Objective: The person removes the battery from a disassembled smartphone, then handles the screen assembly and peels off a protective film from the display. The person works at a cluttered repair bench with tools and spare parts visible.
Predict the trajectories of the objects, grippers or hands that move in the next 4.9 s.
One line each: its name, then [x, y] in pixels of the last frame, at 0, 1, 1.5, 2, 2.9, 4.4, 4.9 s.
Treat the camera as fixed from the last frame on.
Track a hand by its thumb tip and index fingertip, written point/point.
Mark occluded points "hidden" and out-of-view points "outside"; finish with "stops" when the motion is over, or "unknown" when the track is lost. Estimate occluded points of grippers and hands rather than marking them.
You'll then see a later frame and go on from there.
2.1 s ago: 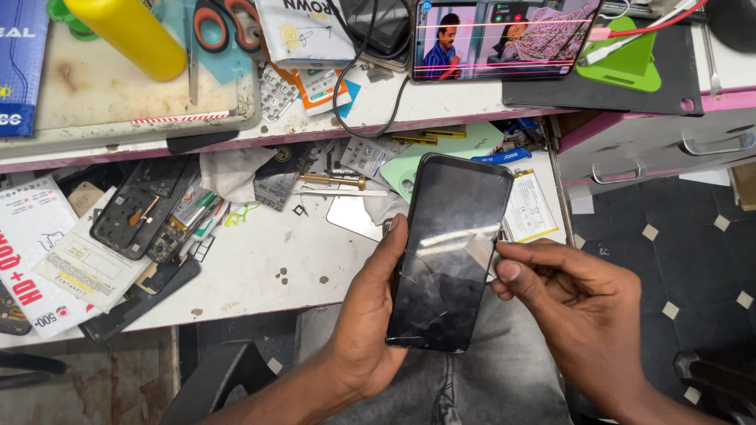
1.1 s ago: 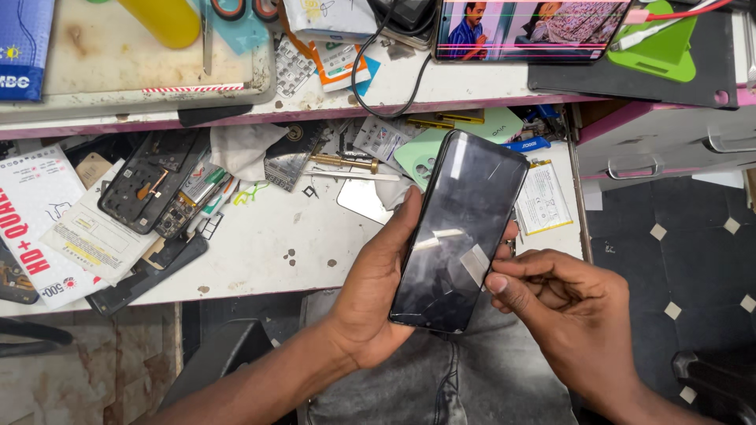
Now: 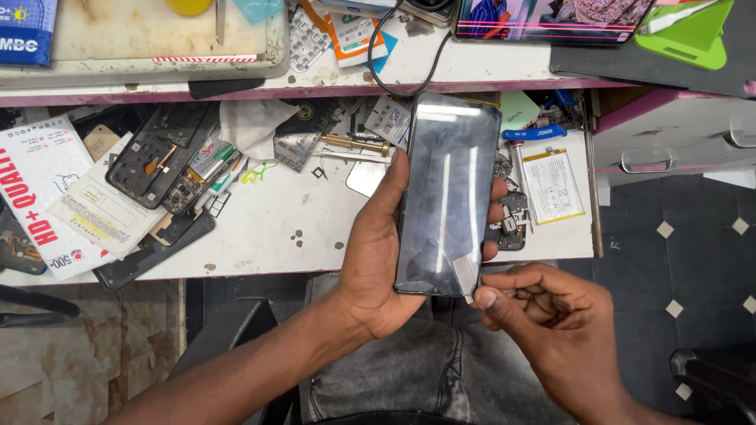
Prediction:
black phone screen assembly: [448, 196] [455, 195] [452, 199] [482, 220] [534, 237] [506, 281] [484, 234]
clear cracked screen protector: [448, 196] [459, 195] [567, 112] hidden hidden hidden hidden
thin metal pry blade: [465, 277] [470, 279] [567, 234] hidden hidden hidden hidden
left hand: [394, 155]/[483, 160] [400, 161]/[486, 161] [397, 154]/[490, 158] [423, 160]/[527, 174] [502, 168]/[578, 192] [462, 225]/[538, 249] [382, 182]/[435, 207]
right hand: [489, 298]/[486, 288] [493, 299]/[488, 284] [605, 255]/[589, 233] outside [709, 357]/[712, 364] [633, 248]/[582, 230] [550, 224]/[533, 218]

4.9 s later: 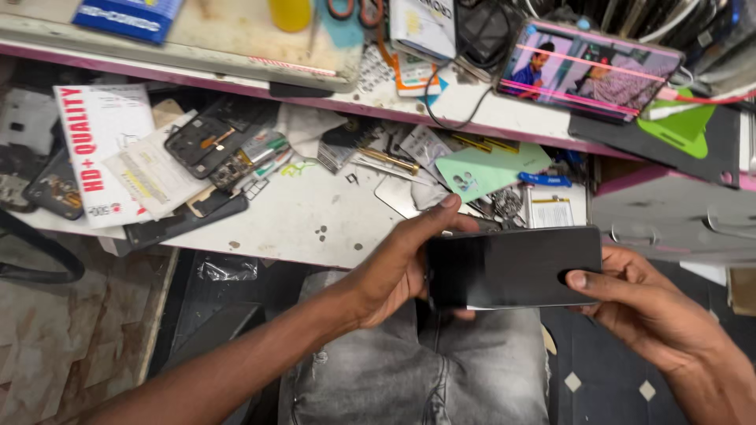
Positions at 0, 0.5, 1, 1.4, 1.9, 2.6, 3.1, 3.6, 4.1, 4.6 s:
black phone screen assembly: [515, 268] [515, 262] [503, 291] [496, 293] [490, 299] [494, 325] [514, 354] [520, 345] [523, 352] [517, 356]
thin metal pry blade: hidden hidden hidden hidden hidden [655, 311] [624, 326] [612, 331] [608, 359] [607, 350]
left hand: [447, 197]/[479, 232] [484, 238]/[483, 191] [479, 198]/[504, 206] [443, 177]/[535, 196] [444, 181]/[555, 241] [439, 212]/[563, 301] [457, 248]/[584, 325] [460, 256]/[591, 328] [473, 294]/[580, 340] [479, 277]/[578, 349]
right hand: [572, 274]/[555, 267] [553, 312]/[536, 283] [506, 357]/[509, 298] [492, 363]/[479, 315] [472, 374]/[474, 319] [664, 317]/[683, 293] [639, 334]/[642, 312] [613, 352]/[630, 322] [621, 372]/[612, 351] [627, 355]/[611, 334]

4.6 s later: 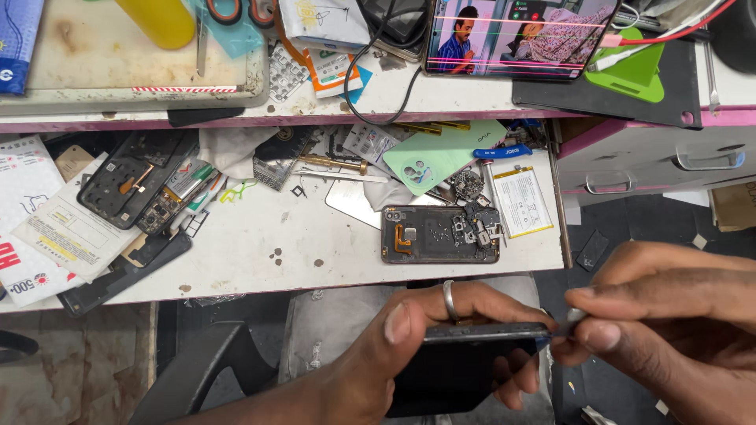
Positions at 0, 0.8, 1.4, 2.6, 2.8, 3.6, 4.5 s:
black phone screen assembly: [463, 368] [450, 353] [451, 358] [458, 352] [455, 354] [450, 363] [461, 359]
thin metal pry blade: [571, 320] [530, 280] [537, 292] [529, 296] [528, 298] [529, 300] [545, 293]
left hand: [393, 301]/[535, 333] [406, 251]/[513, 297] [415, 247]/[516, 312] [423, 290]/[524, 312] [425, 287]/[520, 317] [426, 257]/[519, 331] [418, 258]/[531, 319]
right hand: [592, 321]/[571, 302] [550, 282]/[541, 266] [555, 297]/[540, 276] [544, 308]/[543, 279] [546, 305]/[537, 280] [554, 301]/[532, 283] [566, 295]/[561, 275]

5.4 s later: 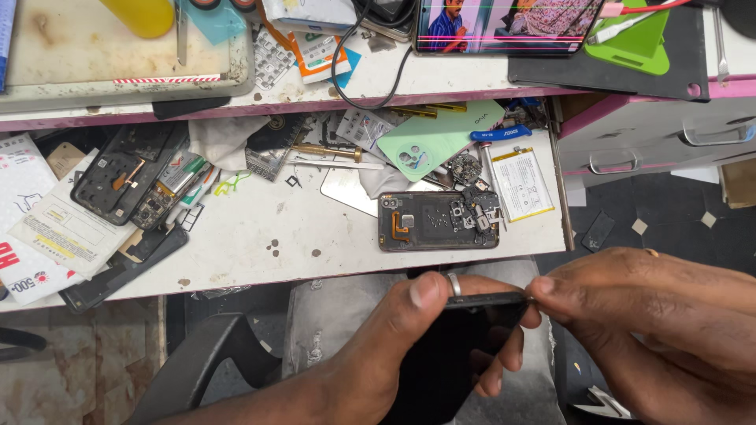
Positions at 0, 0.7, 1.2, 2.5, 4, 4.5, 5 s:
black phone screen assembly: [458, 358] [465, 367] [485, 358] [500, 364] [480, 362] [489, 347] [507, 356]
thin metal pry blade: [530, 299] [543, 325] [567, 343] [558, 359] [548, 345] [547, 331] [560, 349]
left hand: [422, 271]/[526, 325] [454, 294]/[541, 357] [429, 328]/[536, 346] [453, 365]/[540, 346] [410, 299]/[530, 342] [436, 327]/[532, 335] [442, 345]/[537, 335]
right hand: [549, 312]/[537, 284] [570, 323]/[539, 310] [579, 364]/[560, 315] [573, 385]/[553, 342] [560, 377]/[557, 344] [550, 345]/[557, 322] [573, 379]/[563, 339]

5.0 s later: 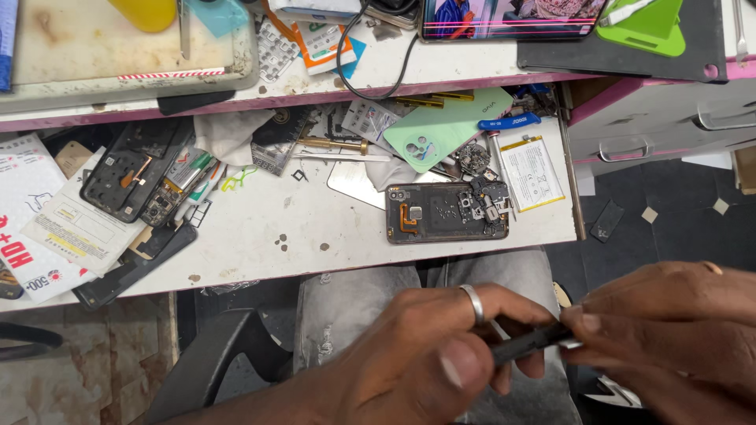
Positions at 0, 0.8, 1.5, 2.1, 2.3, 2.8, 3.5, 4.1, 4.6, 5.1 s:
black phone screen assembly: [516, 349] [480, 361] [511, 338] [479, 361] [483, 367] [505, 357] [525, 369] [532, 418] [519, 388] [492, 375]
thin metal pry blade: [569, 344] [559, 337] [556, 341] [551, 325] [559, 339] [554, 355] [564, 364] [573, 400] [587, 380] [565, 349]
left hand: [449, 338]/[546, 329] [426, 279]/[535, 340] [469, 363]/[532, 330] [422, 264]/[528, 333] [428, 280]/[535, 336] [475, 405]/[536, 317] [497, 370]/[538, 356] [532, 420]/[554, 385] [451, 377]/[546, 356] [426, 308]/[544, 350]
right hand: [582, 374]/[573, 332] [576, 365]/[568, 332] [574, 353]/[574, 331] [567, 353]/[559, 316] [581, 364]/[564, 325] [559, 358]/[546, 330] [583, 366]/[561, 347] [586, 411]/[564, 392] [601, 380]/[593, 359] [587, 355]/[573, 340]

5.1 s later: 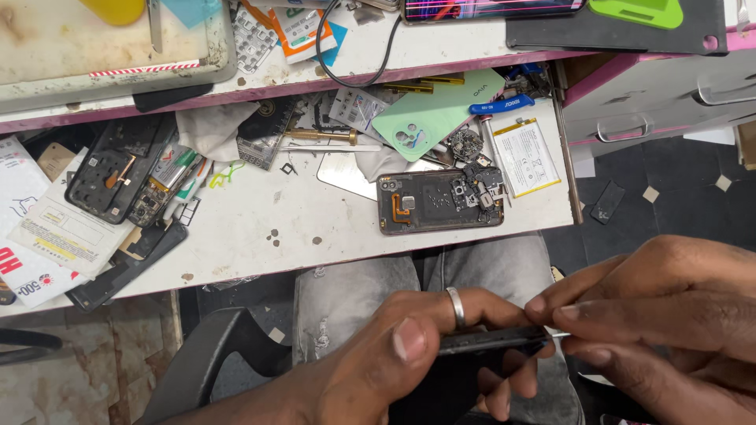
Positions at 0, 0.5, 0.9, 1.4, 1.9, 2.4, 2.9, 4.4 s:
black phone screen assembly: [478, 368] [485, 349] [496, 378] [497, 364] [495, 368] [496, 357] [479, 360] [451, 355]
thin metal pry blade: [558, 336] [541, 346] [556, 372] [565, 363] [559, 367] [543, 346] hidden [574, 312]
left hand: [400, 306]/[536, 338] [417, 389]/[522, 322] [472, 409]/[517, 342] [404, 376]/[527, 338] [433, 389]/[521, 335] [503, 392]/[528, 307] [380, 364]/[523, 324] [361, 327]/[513, 320]
right hand: [580, 341]/[566, 327] [563, 345]/[557, 314] [551, 374]/[545, 355] [580, 351]/[552, 319] [575, 357]/[577, 313] [523, 315]/[530, 317] [611, 326]/[580, 317] [582, 290]/[566, 279]

